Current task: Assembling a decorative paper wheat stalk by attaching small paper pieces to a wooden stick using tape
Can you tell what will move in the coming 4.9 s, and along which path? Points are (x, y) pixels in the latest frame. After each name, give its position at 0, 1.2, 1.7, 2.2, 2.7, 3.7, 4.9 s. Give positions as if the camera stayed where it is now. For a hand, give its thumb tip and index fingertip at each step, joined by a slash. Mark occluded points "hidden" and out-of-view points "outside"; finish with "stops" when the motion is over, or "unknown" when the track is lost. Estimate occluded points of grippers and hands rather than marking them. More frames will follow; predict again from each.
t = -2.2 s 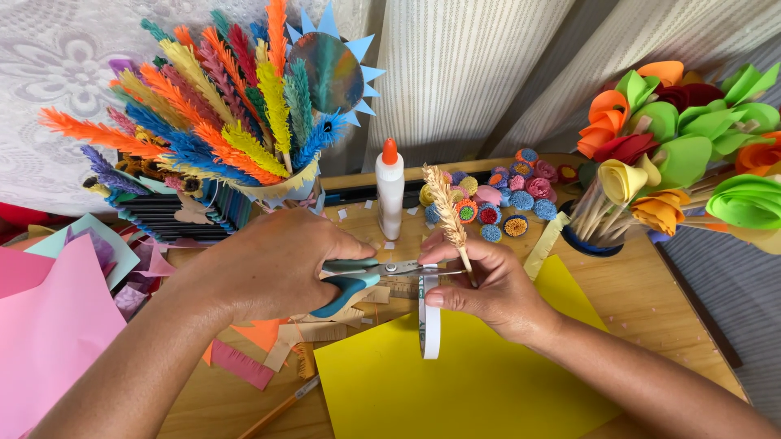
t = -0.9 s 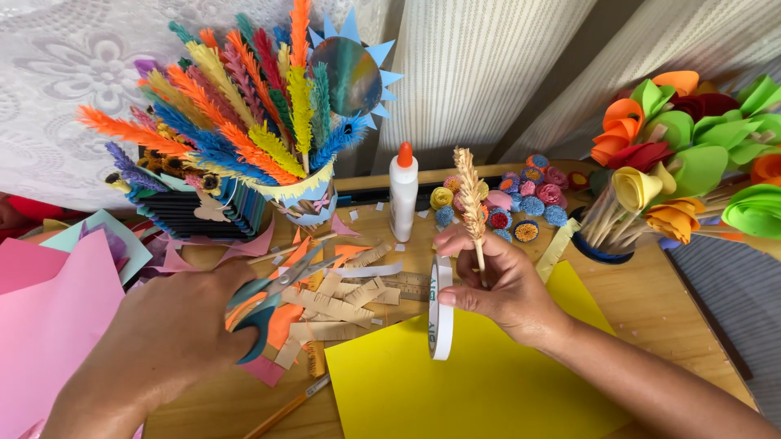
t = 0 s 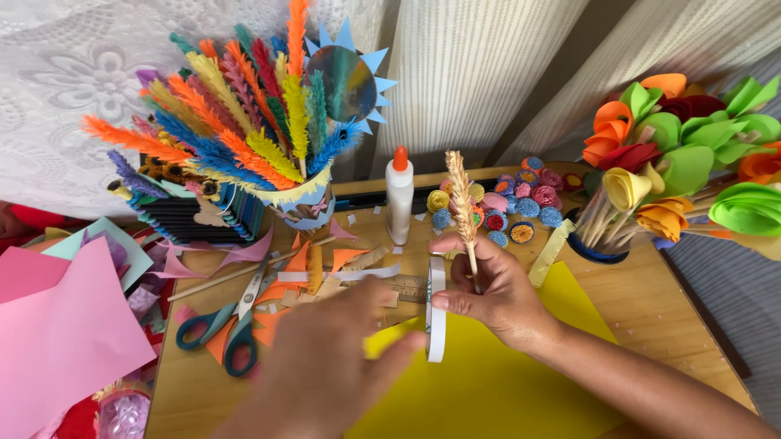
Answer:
roll of white tape: (436, 309) (245, 312) stops
tan paper wheat stalk on a wooden stick: (465, 223) (483, 238) (473, 247) (479, 229) (463, 224) (463, 220) (437, 243)
small piece of white tape: hidden (438, 267) (433, 266) (453, 259) (476, 257) (474, 248) (444, 261)
left hand: (421, 339)/(392, 305) (422, 267)/(426, 258) (432, 266)/(427, 260) (443, 274)/(446, 264) (452, 295)/(473, 262) (454, 304)/(467, 256) (435, 285)/(436, 267)
right hand: (435, 301)/(436, 253) (460, 299)/(434, 259) (451, 298)/(428, 257) (493, 263)/(442, 235) (481, 264)/(477, 237) (478, 268)/(486, 253) (459, 281)/(457, 264)

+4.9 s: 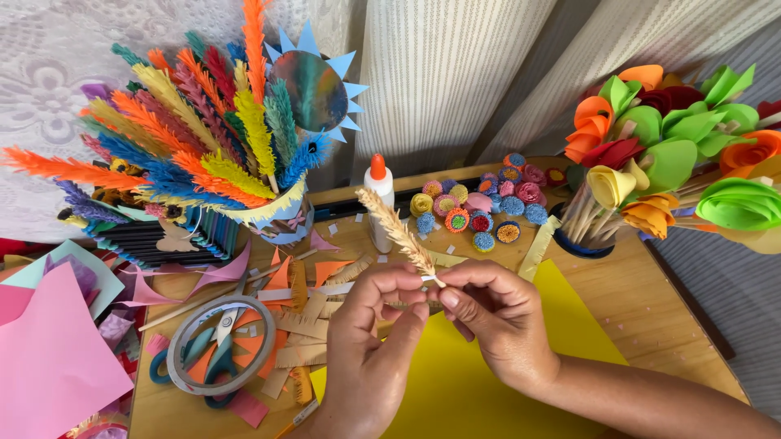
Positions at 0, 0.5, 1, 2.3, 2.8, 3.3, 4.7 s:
tan paper wheat stalk on a wooden stick: (421, 260) (432, 247) (436, 246) (421, 270) (420, 273) (422, 273) (426, 268)
small piece of white tape: (430, 278) (440, 273) (447, 272) (435, 288) hidden hidden hidden
left hand: (421, 306)/(421, 286) (426, 319)/(433, 283) (435, 322)/(439, 281) (426, 296)/(427, 298) (424, 297)/(425, 301) (424, 300)/(423, 300) (436, 297)/(413, 296)
right hand: (446, 298)/(443, 280) (457, 292)/(450, 272) (462, 290)/(454, 267) (447, 310)/(445, 288) (449, 311)/(442, 289) (452, 315)/(440, 288) (456, 314)/(439, 285)

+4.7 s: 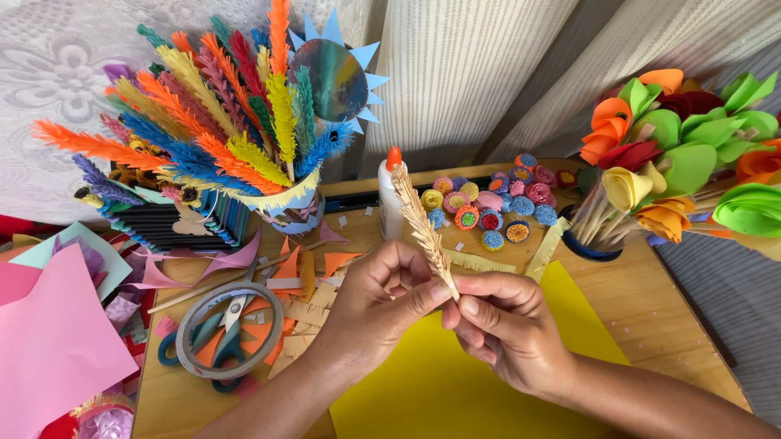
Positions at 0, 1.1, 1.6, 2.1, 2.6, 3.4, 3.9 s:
tan paper wheat stalk on a wooden stick: (439, 262) (451, 238) (459, 240) (467, 226) (468, 228) (475, 221) (467, 215)
left hand: (450, 290)/(427, 289) (419, 269)/(413, 309) (462, 332)/(459, 323) (464, 322)/(472, 315) (462, 324)/(465, 313) (463, 326)/(483, 327) (454, 316)/(477, 312)
right hand: (467, 309)/(451, 280) (469, 282)/(462, 266) (465, 293)/(466, 266) (479, 283)/(468, 248) (484, 256)/(473, 252) (484, 236)/(478, 243) (471, 257)/(458, 247)

